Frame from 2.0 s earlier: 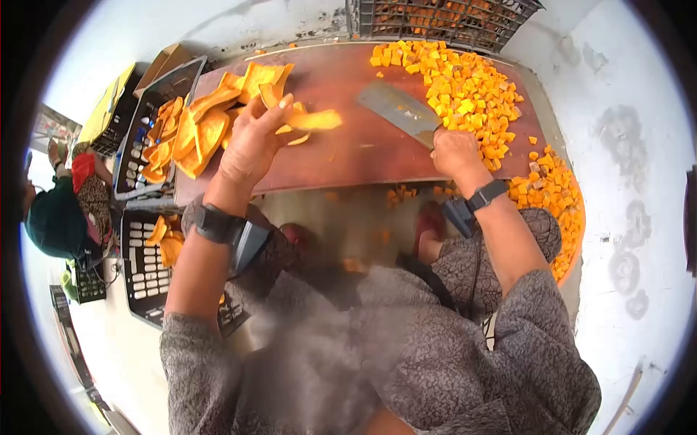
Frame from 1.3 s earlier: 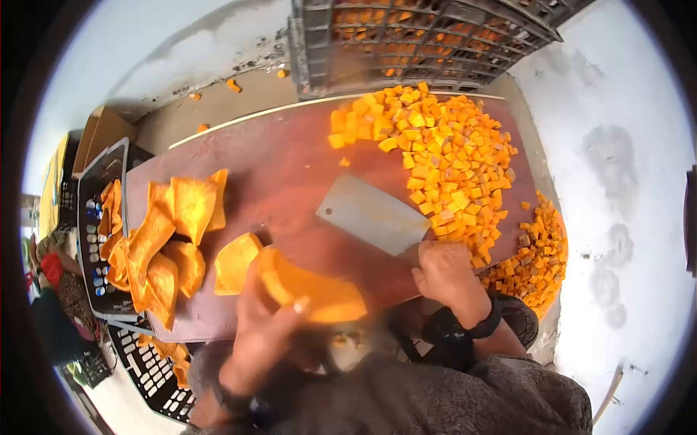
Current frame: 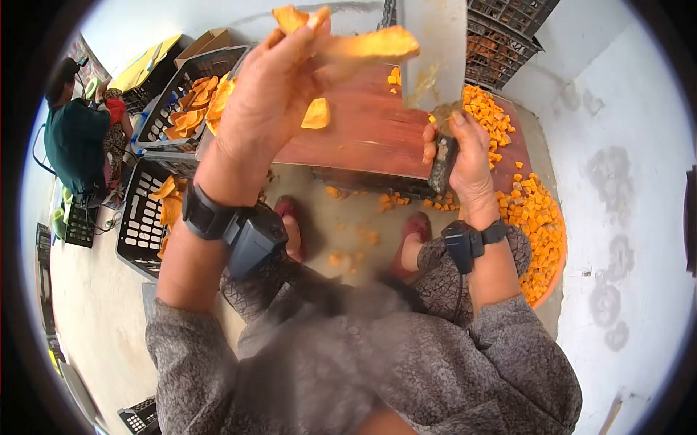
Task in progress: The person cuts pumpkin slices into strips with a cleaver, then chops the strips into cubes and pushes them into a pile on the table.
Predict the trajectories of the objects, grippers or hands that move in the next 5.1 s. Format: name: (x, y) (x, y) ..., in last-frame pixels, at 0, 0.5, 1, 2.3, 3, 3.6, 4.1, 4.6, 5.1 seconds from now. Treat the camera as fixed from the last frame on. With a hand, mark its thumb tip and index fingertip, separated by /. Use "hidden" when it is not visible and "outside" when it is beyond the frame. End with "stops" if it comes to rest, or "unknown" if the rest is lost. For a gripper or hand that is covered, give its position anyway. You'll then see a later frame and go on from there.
steel cleaver: (433, 60) (413, 108) (427, 132) (429, 132) (427, 129) (425, 128) stops
large pumpkin slice: (348, 41) (359, 77) (391, 124) (394, 138) (390, 139) (395, 139) stops
left hand: (304, 25)/(325, 25) (353, 67)/(353, 66) (393, 131)/(375, 108) (381, 135)/(379, 104) (369, 135)/(365, 127) (376, 137)/(371, 134) (389, 156)/(386, 136) (396, 170)/(394, 139) (394, 161)/(390, 135)
right hand: (450, 110)/(434, 119) (426, 133)/(425, 146) (429, 154)/(429, 164) (434, 162)/(440, 164) (430, 155)/(435, 165) (430, 156)/(435, 165) (431, 150)/(435, 158) (429, 154)/(434, 161) (433, 150)/(437, 155)

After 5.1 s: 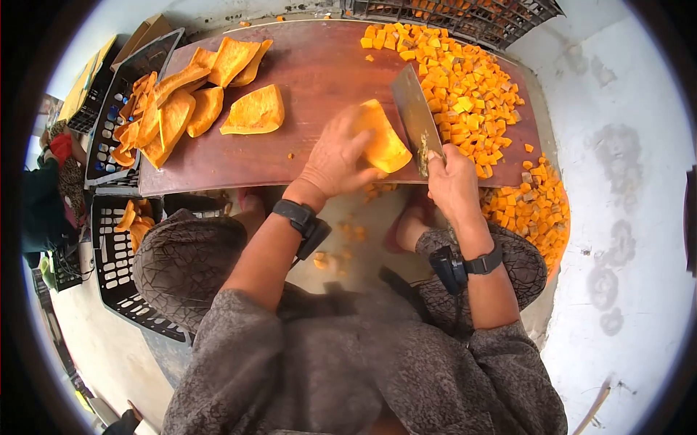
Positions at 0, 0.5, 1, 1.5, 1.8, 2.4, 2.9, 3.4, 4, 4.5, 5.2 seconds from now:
steel cleaver: (416, 115) (422, 130) (418, 129) (400, 122) (401, 118) (388, 119) (385, 116) (379, 113) (378, 114) (380, 115) (394, 134)
left hand: (377, 169)/(369, 134) (370, 149)/(363, 116) (364, 131)/(356, 104) (363, 129)/(355, 109) (364, 128)/(355, 110) unknown
right hand: (432, 152)/(436, 156) (442, 176)/(445, 177) (438, 175)/(443, 177) (425, 164)/(434, 170) (428, 161)/(436, 168) (415, 158)/(426, 165) (409, 150)/(422, 155) (408, 142)/(416, 142) (412, 142)/(419, 144) (414, 150)/(417, 149) (429, 175)/(432, 172)

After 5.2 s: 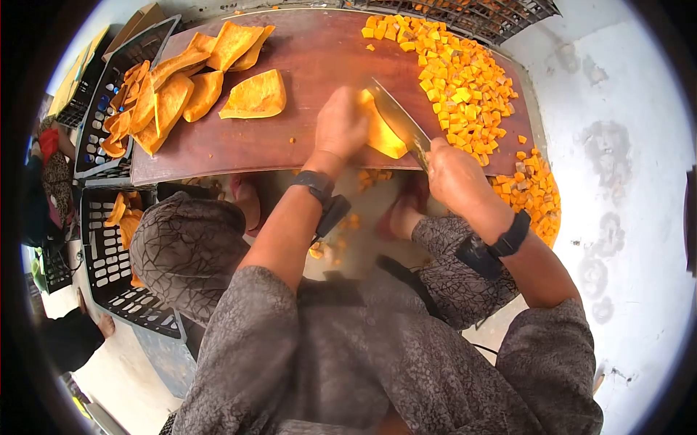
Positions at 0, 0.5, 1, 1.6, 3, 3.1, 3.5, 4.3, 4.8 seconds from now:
steel cleaver: (399, 120) (392, 109) (384, 101) (382, 86) (382, 96) (378, 94) (375, 91) (384, 109) (384, 114)
right hand: (433, 160)/(436, 158) (421, 147)/(426, 145) (414, 140)/(416, 139) (410, 131)/(413, 129) (411, 135)/(417, 137) (404, 131)/(414, 133) (398, 124)/(406, 125) (410, 142)/(418, 142) (411, 153)/(419, 152)

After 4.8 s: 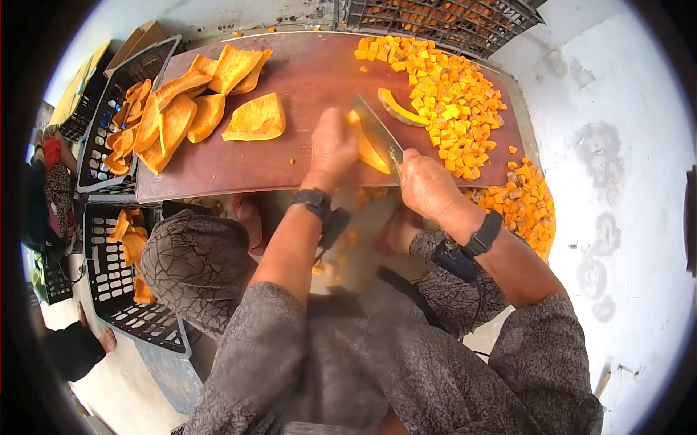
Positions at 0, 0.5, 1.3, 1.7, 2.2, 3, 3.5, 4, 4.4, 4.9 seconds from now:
steel cleaver: (378, 134) (379, 131) (381, 136) (378, 125) (405, 118) (381, 125) (384, 128) (378, 126) (371, 122) (366, 118)
large pumpkin slice: (367, 145) (366, 145) (366, 143) (357, 134) (367, 141) (366, 141) (366, 141) (365, 141) (365, 142) (366, 147)
right hand: (404, 170)/(411, 169) (402, 172)/(410, 171) (403, 170)/(409, 170) (400, 160)/(405, 158) (420, 153)/(426, 156) (404, 160)/(415, 162) (406, 161)/(414, 166) (400, 157)/(408, 163) (393, 168)/(395, 160) (384, 159)/(390, 158)

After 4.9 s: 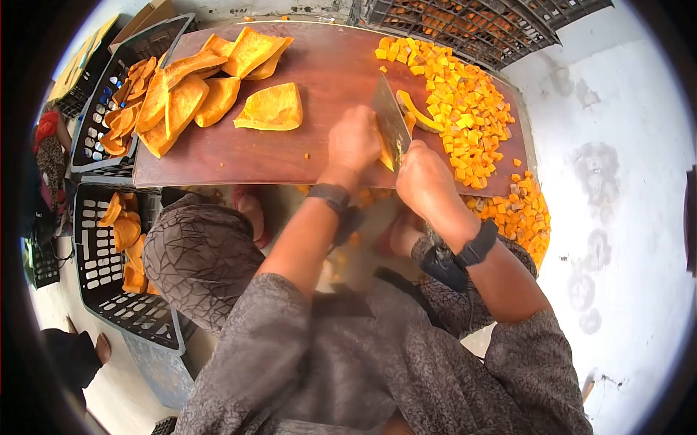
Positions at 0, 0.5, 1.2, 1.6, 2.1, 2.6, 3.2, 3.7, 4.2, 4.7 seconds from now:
steel cleaver: (391, 120) (394, 129) (385, 116) (389, 123) (380, 106) (385, 111) (387, 116) (399, 135) (431, 121) (482, 154)
pumpkin strip: (409, 123) (409, 123) (409, 123) (409, 123) (409, 123) (409, 123) (409, 123) (409, 123) (435, 150) (450, 167)
left hand: (373, 124)/(369, 118) (371, 124)/(370, 118) (372, 125)/(371, 117) (373, 125)/(373, 114) (370, 122)/(370, 111) (376, 121)/(373, 112) (373, 124)/(371, 108) (368, 125)/(367, 109) (371, 118)/(366, 105) (429, 155)/(402, 117)
right hand: (405, 163)/(410, 162) (409, 166)/(414, 166) (399, 150)/(407, 147) (403, 167)/(408, 165) (395, 144)/(398, 142) (396, 153)/(398, 149) (398, 153)/(400, 149) (414, 177)/(416, 174) (441, 159)/(443, 160) (477, 187)/(483, 188)

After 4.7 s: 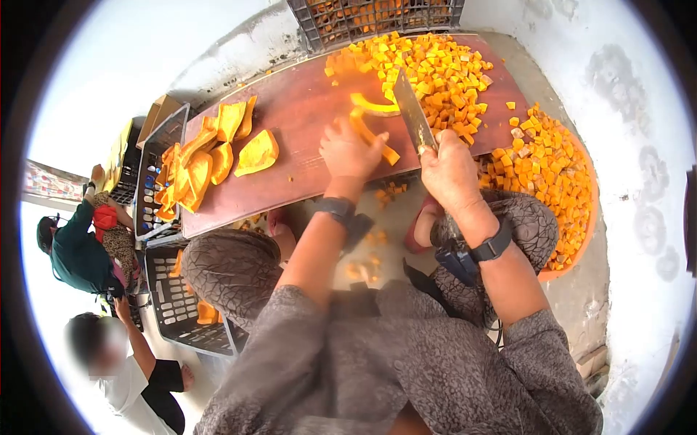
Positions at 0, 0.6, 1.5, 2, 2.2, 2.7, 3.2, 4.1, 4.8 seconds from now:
steel cleaver: (414, 112) (419, 123) (407, 121) (414, 127) (402, 115) (383, 114) (386, 106) (391, 100) (385, 98)
curved pumpkin strip with rind: (374, 107) (374, 107) (372, 140) (369, 143) (368, 143) (371, 142) stops
pumpkin strip: (376, 140) (352, 137) (321, 134) stops
left hand: (384, 137)/(345, 117) (330, 127)/(321, 99) (370, 150)/(364, 140) (353, 154)/(345, 146) (355, 154)/(348, 143) (361, 150)/(357, 137) (356, 148)/(354, 140) stops
right hand: (424, 146)/(438, 144) (426, 157)/(437, 157) (421, 151)/(431, 150) (425, 159)/(435, 158) (421, 152)/(431, 150) (407, 152)/(415, 148) (406, 135)/(411, 133) (406, 127)/(413, 126) (399, 123)/(404, 122)

